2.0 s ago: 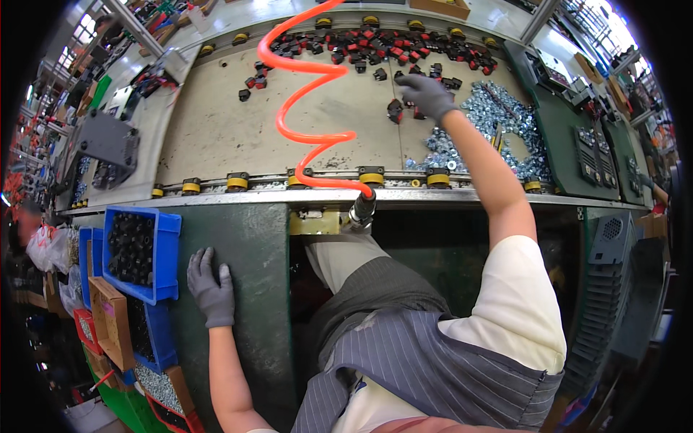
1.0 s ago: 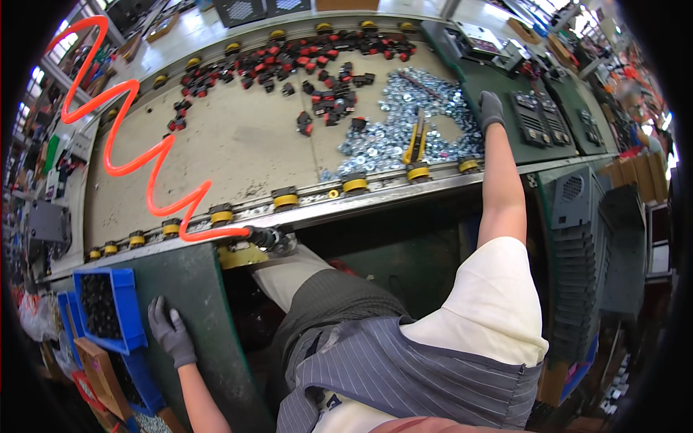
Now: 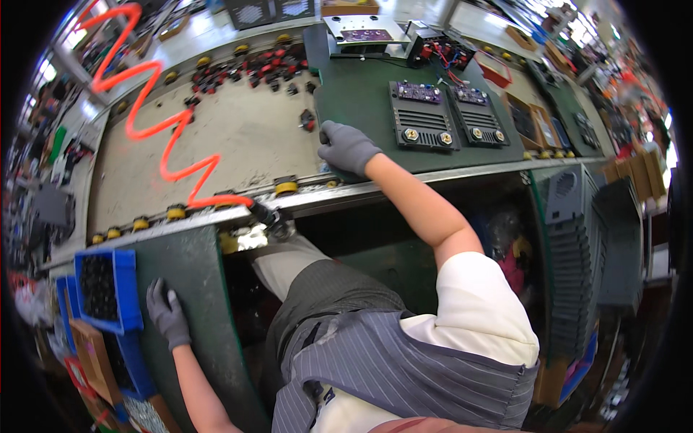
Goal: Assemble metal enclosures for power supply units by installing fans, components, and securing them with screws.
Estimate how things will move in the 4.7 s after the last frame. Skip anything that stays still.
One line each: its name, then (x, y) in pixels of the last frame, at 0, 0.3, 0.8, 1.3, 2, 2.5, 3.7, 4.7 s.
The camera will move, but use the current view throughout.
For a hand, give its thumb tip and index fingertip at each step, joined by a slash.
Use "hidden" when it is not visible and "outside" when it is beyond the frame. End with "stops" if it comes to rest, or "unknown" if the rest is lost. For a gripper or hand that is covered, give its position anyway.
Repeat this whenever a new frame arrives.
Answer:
green conveyor pallet: (406, 108) (309, 125) (222, 146) (204, 146) (231, 139) stops
pink-sleeved metal strip: hidden hidden hidden (94, 354) (87, 340) (169, 296) (167, 173) (177, 171)
pink-sleeved metal strip: hidden hidden hidden hidden (85, 342) (169, 298) (146, 293) (146, 293)
left hand: (171, 293)/(161, 281) (173, 296)/(162, 284) (183, 293)/(172, 283) (98, 361)/(96, 363) (93, 349)/(92, 352) (165, 311)/(162, 306) (169, 169)/(165, 170) (167, 203)/(143, 192)
right hand: (330, 144)/(336, 133) (409, 92)/(405, 87) (323, 128)/(320, 119) (277, 133)/(278, 126) (301, 131)/(297, 124) (313, 114)/(313, 106) (199, 172)/(189, 177) (192, 175)/(196, 164)

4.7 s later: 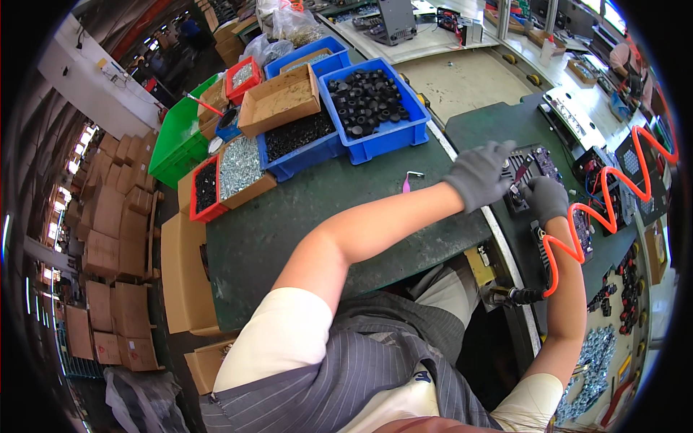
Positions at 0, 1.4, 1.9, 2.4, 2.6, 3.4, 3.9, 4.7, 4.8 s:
pink-sleeved metal strip: (408, 183) (479, 196) (557, 254) (558, 254) (559, 255) (562, 260) (566, 225) stops
small silver nut: hidden (574, 285) (571, 278) (561, 265) (563, 264) (563, 268) (560, 259) stops
left hand: (499, 180)/(499, 146) (456, 194)/(454, 190) (560, 238)/(556, 230) (569, 252)/(566, 240) (573, 253)/(573, 241) (571, 250)/(572, 240) (542, 236)/(549, 218) (541, 317)/(556, 317) (532, 348)/(549, 348)
right hand: (517, 187)/(525, 186) (577, 292)/(577, 277) (568, 275)/(570, 262) (557, 270)/(555, 259) (555, 270)/(555, 262) (557, 265)/(560, 261) (564, 264)/(570, 268) (560, 252)/(558, 252) (559, 249)/(557, 245)

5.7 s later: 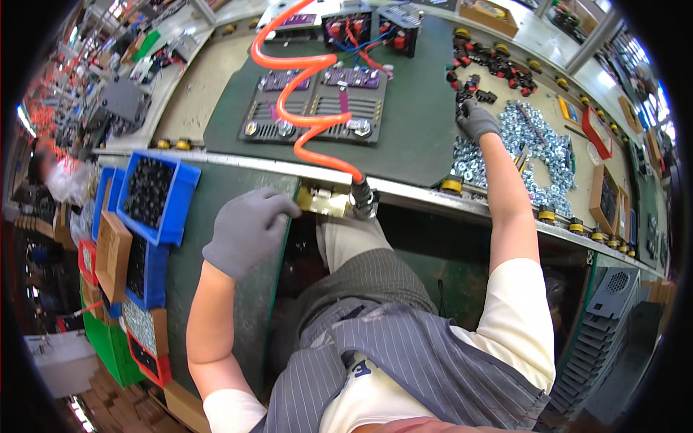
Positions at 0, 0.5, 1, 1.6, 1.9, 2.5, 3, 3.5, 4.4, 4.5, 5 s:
pair of black and red rocker switches: (465, 105) (391, 116) (406, 124) stops
gray L-shaped vented enclosure panel: hidden hidden (630, 364) (634, 355) (640, 341) (334, 252) (225, 317) (261, 242) (246, 229) (236, 237) (219, 257)
gray L-shaped vented enclosure panel: hidden hidden hidden (634, 356) (640, 341) (348, 231) (224, 311) (215, 325) (250, 282) (250, 280) (257, 277)
left hand: (283, 219)/(292, 214) (317, 182)/(292, 145) (289, 171)/(274, 140) (285, 166)/(275, 138) (292, 167)/(280, 137) (246, 251)/(284, 208) (195, 320)/(201, 301) (173, 350)/(164, 337) (293, 330)/(263, 302) (294, 331)/(267, 300) unknown
right hand: (464, 116)/(470, 104) (386, 124)/(393, 105) (612, 194)/(623, 192) unknown

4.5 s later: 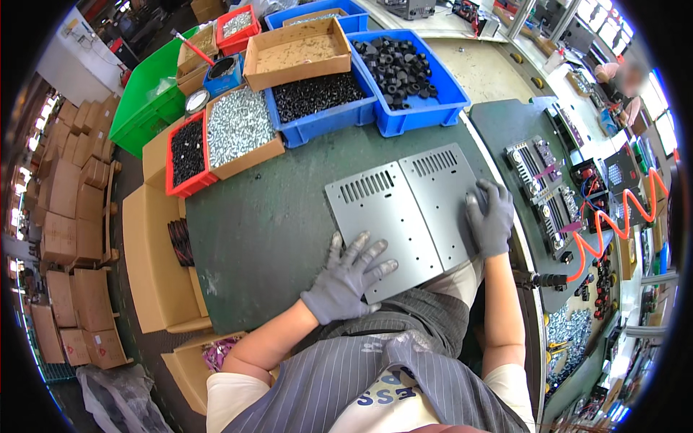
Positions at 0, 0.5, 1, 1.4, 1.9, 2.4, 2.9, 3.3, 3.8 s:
handful of black rubber feet: hidden hidden (403, 84) (406, 91) (404, 91) (398, 117) (392, 210) (397, 204) (397, 204)
right hand: (474, 197)/(484, 181) (392, 109)/(394, 76) (386, 104)/(403, 77) (396, 106)/(404, 86) (403, 105)/(402, 93) (398, 128)/(389, 109) (399, 230)/(400, 180) (420, 227)/(438, 181) (424, 218)/(425, 195)

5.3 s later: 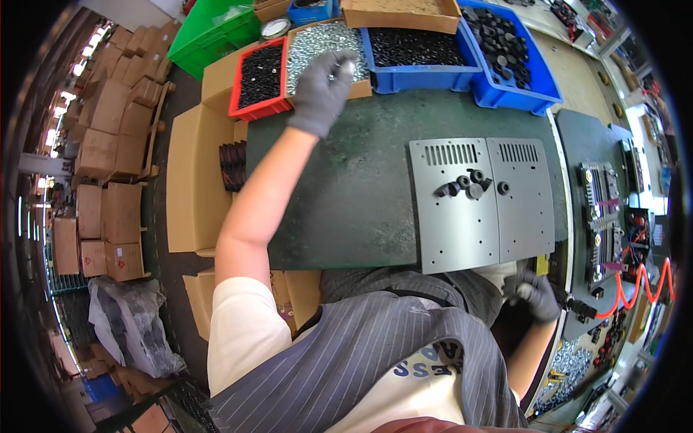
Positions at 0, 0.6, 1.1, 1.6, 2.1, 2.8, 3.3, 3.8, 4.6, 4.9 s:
black rubber foot: (442, 192) (442, 192) (442, 192) (442, 192) (442, 192) (442, 192) (442, 192) (442, 192) (442, 184) (432, 171)
handful of silver screws: hidden (318, 48) (295, 41) (298, 34) (289, 46) (303, 52) (427, 213) (444, 226) hidden hidden
pneumatic screwdriver with orange coiled hose: (565, 300) (565, 300) (579, 270) (578, 288) (620, 354) (550, 317) (566, 233) (568, 254) (568, 243) (560, 227)
left hand: (358, 67)/(360, 59) (332, 50)/(325, 40) (302, 33)/(307, 34) (296, 18)/(305, 16) (275, 25)/(284, 29) (302, 30)/(311, 33) (431, 186)/(423, 217) (453, 205)/(448, 224) (455, 195)/(457, 178) (427, 177)/(429, 156)
right hand: (527, 289)/(515, 288) (550, 299)/(559, 291) (547, 295)/(557, 284) (544, 292)/(558, 278) (602, 306)/(627, 288) (540, 285)/(562, 248) (572, 264)/(604, 213) (573, 278)/(594, 242) (588, 246)/(604, 210) (575, 226)/(589, 186)

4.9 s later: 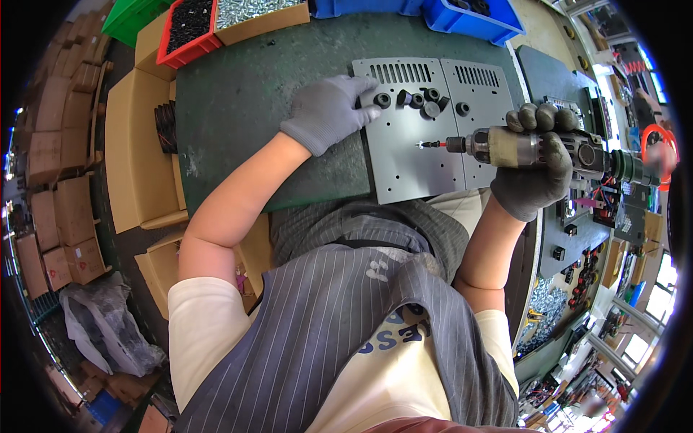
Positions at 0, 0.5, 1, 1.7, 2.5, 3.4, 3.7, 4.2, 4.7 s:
black rubber foot: (382, 101) (366, 73) (367, 79) (367, 76) (367, 76) hidden hidden hidden hidden
black rubber foot: (404, 99) (404, 99) (404, 99) (404, 99) (404, 99) (404, 72) (412, 70) (428, 75) (427, 78)
handful of silver screws: hidden hidden hidden (314, 80) (403, 154) hidden hidden hidden hidden
pneumatic screwdriver with orange coiled hose: (541, 150) (500, 46) (403, 0) (509, 29) (560, 149) (562, 137) (555, 91) (477, 16) (507, 23)
left hand: (376, 107)/(378, 86) (366, 80)/(362, 63) (376, 86)/(369, 73) (320, 53)/(332, 56) (420, 126)/(438, 128) (407, 79)/(401, 67) (414, 78)/(407, 64) (432, 84)/(424, 72) (427, 60)/(425, 53)
right hand: (557, 152)/(569, 112) (485, 31)/(496, 7) (380, 2)/outside (493, 23)/outside (563, 160)/(568, 107) (573, 143)/(563, 109) (549, 83)/(542, 61) (452, 22)/(448, 12) (486, 26)/(477, 1)

